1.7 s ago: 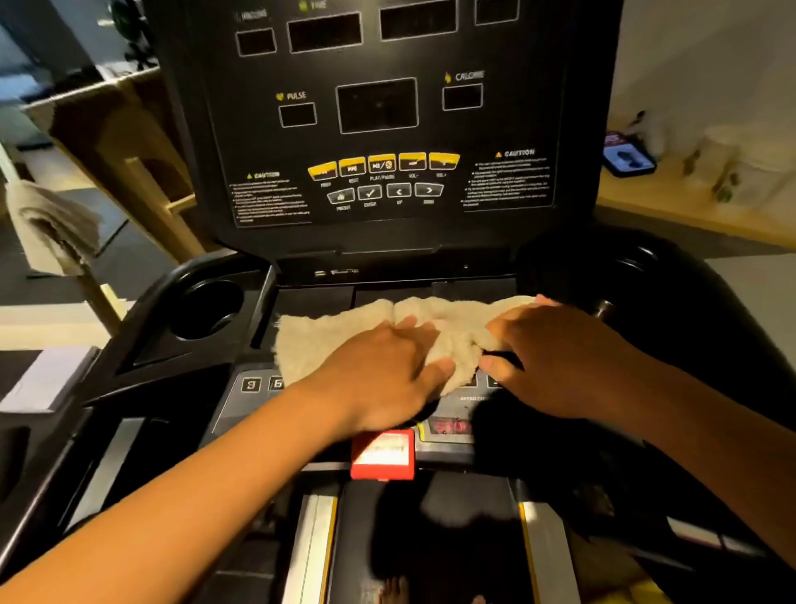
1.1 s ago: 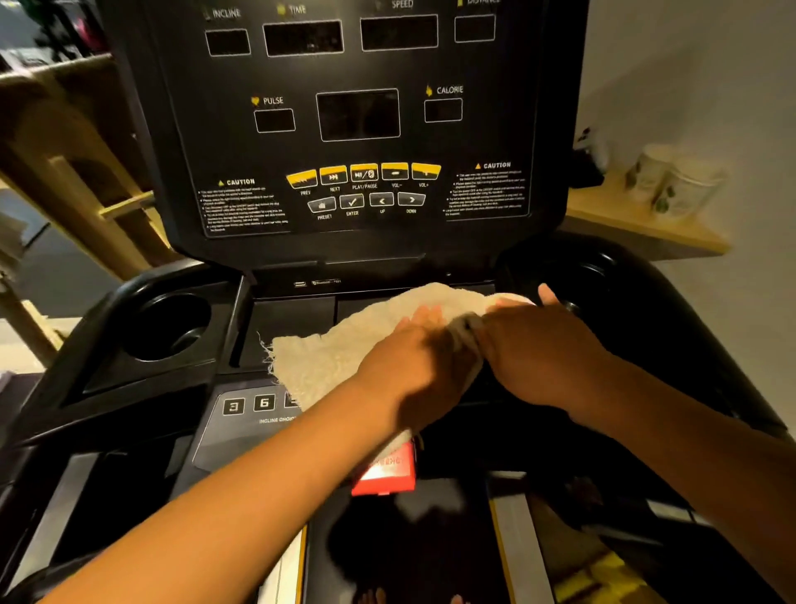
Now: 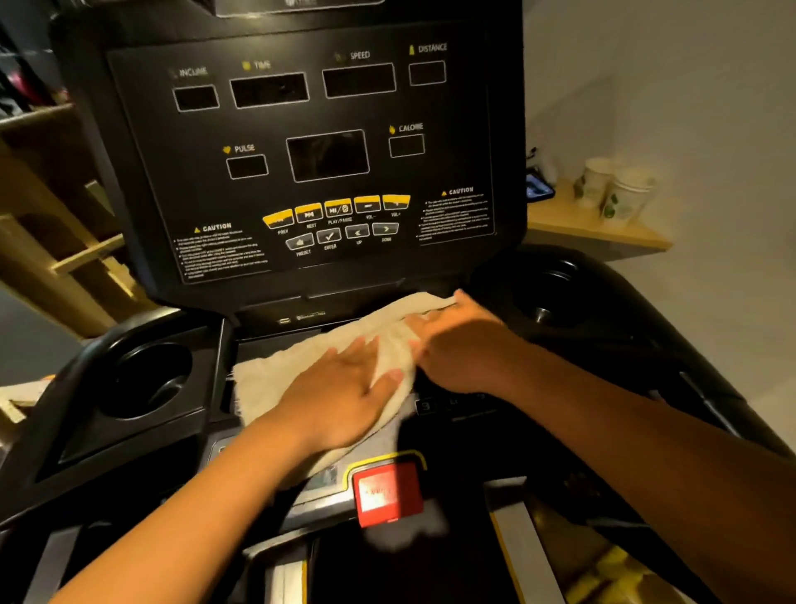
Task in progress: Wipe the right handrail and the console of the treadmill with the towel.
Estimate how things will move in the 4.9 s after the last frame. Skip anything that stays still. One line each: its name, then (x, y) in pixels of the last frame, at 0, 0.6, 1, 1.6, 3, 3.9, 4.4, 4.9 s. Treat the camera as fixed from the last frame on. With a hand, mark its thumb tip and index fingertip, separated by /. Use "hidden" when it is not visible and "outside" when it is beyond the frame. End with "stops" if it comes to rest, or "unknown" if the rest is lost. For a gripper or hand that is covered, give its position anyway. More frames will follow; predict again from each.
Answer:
beige towel: (354, 355) (374, 379) (363, 363) (457, 334) (600, 243) (652, 329) (573, 274) (609, 303)
left hand: (394, 372)/(383, 336) (432, 367)/(400, 383) (415, 347)/(415, 361) (513, 323)/(499, 306) (568, 206)/(591, 216) (602, 363)/(574, 334) (581, 332)/(546, 319) (556, 295)/(546, 306)
right hand: (421, 339)/(410, 329) (459, 336)/(458, 336) (437, 338)/(444, 339) (493, 294)/(488, 262) (734, 238)/(633, 288) (632, 323)/(632, 284) (556, 274)/(556, 236) (601, 316)/(588, 311)

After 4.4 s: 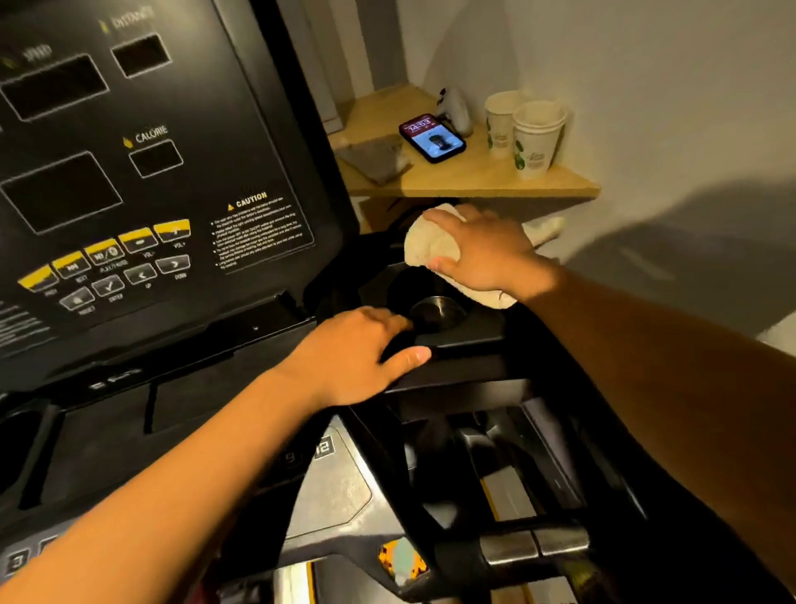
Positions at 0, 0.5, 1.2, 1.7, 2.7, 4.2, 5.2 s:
beige towel: (463, 255) (480, 298) (451, 284) (448, 288) (423, 338) (401, 287) (410, 246)
left hand: (426, 351)/(412, 327) (390, 311)/(401, 315) (378, 308)/(380, 330) (376, 312)/(379, 331) (380, 299)/(380, 274) (384, 258)/(392, 220) (377, 240)/(365, 143)
right hand: (439, 260)/(439, 211) (466, 319)/(463, 309) (424, 324)/(428, 327) (427, 317)/(424, 312) (397, 326)/(384, 313) (420, 272)/(406, 240) (452, 159)/(417, 175)

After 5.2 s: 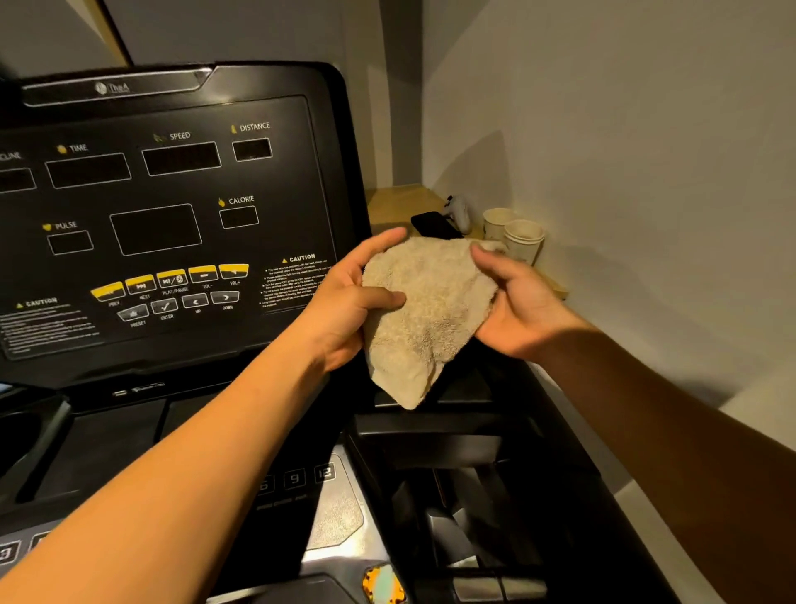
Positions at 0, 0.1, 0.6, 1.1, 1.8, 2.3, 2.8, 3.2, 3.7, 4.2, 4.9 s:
beige towel: (425, 311) (424, 312) (439, 303) (441, 288) (434, 313) (456, 355) (476, 372) (391, 382) (448, 385) (399, 404) (392, 399)
left hand: (402, 303)/(405, 234) (401, 301)/(403, 239) (392, 295)/(388, 248) (383, 262)/(392, 239) (399, 353)/(403, 321) (431, 379)/(440, 354) (451, 374)/(457, 367) (379, 411)/(377, 383) (408, 399)/(405, 382) (375, 349)/(395, 348) (385, 331)/(401, 344)
right hand: (466, 256)/(437, 261) (459, 273)/(439, 261) (446, 279)/(478, 217) (456, 270)/(463, 231) (461, 312)/(445, 293) (470, 352)/(458, 346) (491, 385)/(494, 375) (400, 402)/(411, 396) (463, 404)/(462, 379) (427, 397)/(428, 399) (412, 411)/(389, 399)

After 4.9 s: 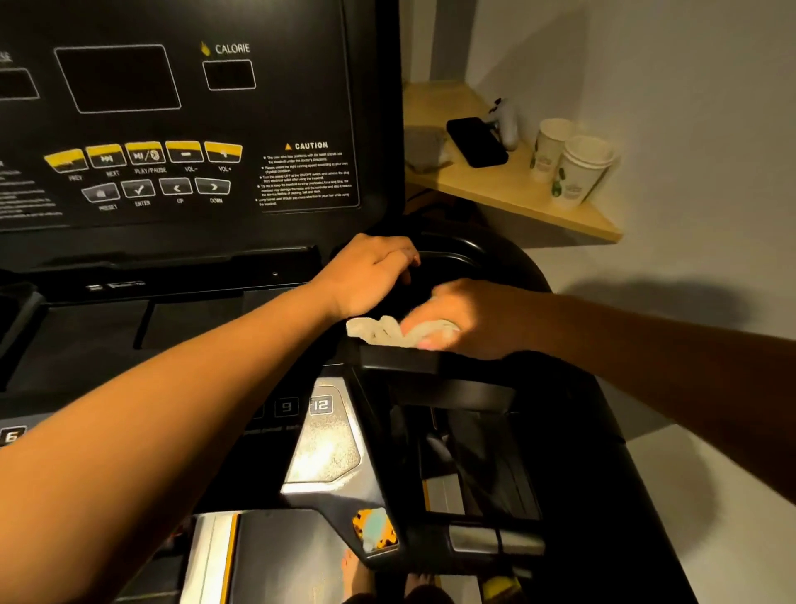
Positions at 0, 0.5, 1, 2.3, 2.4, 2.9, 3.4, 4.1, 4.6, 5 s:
beige towel: (404, 333) (432, 339) (482, 338) (597, 357) (635, 410) (525, 254) (620, 482) (613, 569) (577, 457) outside
left hand: (405, 253)/(421, 270) (405, 254)/(418, 274) (406, 259)/(418, 274) (529, 388)/(511, 331) (528, 389)/(516, 320) (535, 394)/(535, 294) (543, 401)/(537, 312) (529, 495)/(511, 440) (530, 584)/(484, 517) (545, 578)/(491, 506)
right hand: (425, 349)/(400, 331) (427, 338)/(424, 340) (457, 346)/(434, 334) (597, 443)/(586, 395) (637, 458)/(616, 425) (519, 240)/(512, 248) (612, 492)/(612, 451) outside/(586, 544) (546, 481)/(538, 452) outside

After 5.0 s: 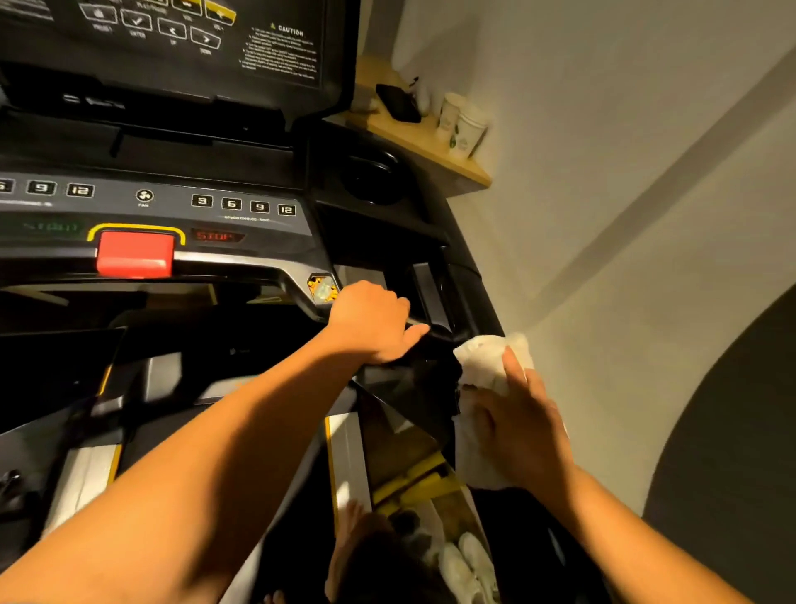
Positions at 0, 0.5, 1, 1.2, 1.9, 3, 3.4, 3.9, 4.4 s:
beige towel: (495, 399) (447, 267) (394, 303) (388, 316) (355, 277) (423, 339) (479, 367) (470, 271) (509, 420)
left hand: (430, 324)/(398, 305) (422, 307)/(407, 299) (363, 349)/(361, 329) (366, 356)/(368, 339) (363, 323)/(354, 306) (388, 344)/(381, 308) (393, 332)/(398, 309) stops
right hand: (479, 393)/(461, 389) (446, 263)/(436, 235) (366, 340)/(376, 329) (368, 339)/(371, 330) (352, 283)/(346, 280) (454, 360)/(453, 315) (456, 381)/(480, 360) (468, 275)/(465, 293) (489, 439)/(527, 411)

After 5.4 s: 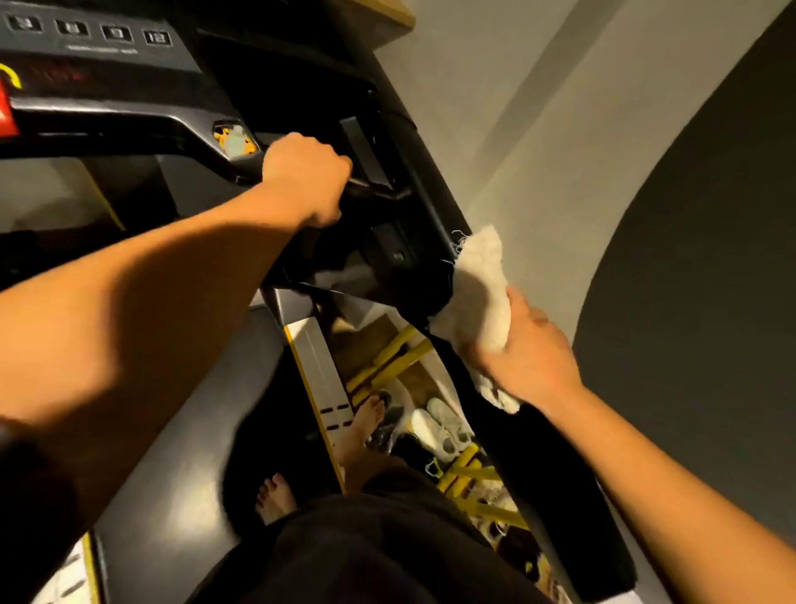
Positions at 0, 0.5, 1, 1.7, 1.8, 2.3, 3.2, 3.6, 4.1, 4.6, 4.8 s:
beige towel: (479, 309) (409, 208) (484, 291) (496, 304) (489, 280) (504, 302) (483, 338) (459, 286) (476, 256) (440, 176) (450, 179)
left hand: (332, 209)/(330, 175) (355, 267)/(357, 244) (468, 283)/(449, 243) (503, 172)/(492, 171) (499, 171)/(484, 167) (475, 167)/(450, 140) (472, 167)/(449, 154) (471, 167)/(449, 163) (460, 160)/(448, 170) (489, 168)/(457, 143) (487, 171)/(457, 143)
right hand: (462, 350)/(500, 297) (394, 257)/(437, 167) (462, 302)/(462, 290) (481, 282)/(470, 287) (474, 253)/(461, 258) (502, 275)/(482, 291) (494, 326)/(466, 321) (488, 250)/(474, 241) (481, 243)/(469, 228) (440, 185)/(424, 179) (447, 190)/(450, 195)

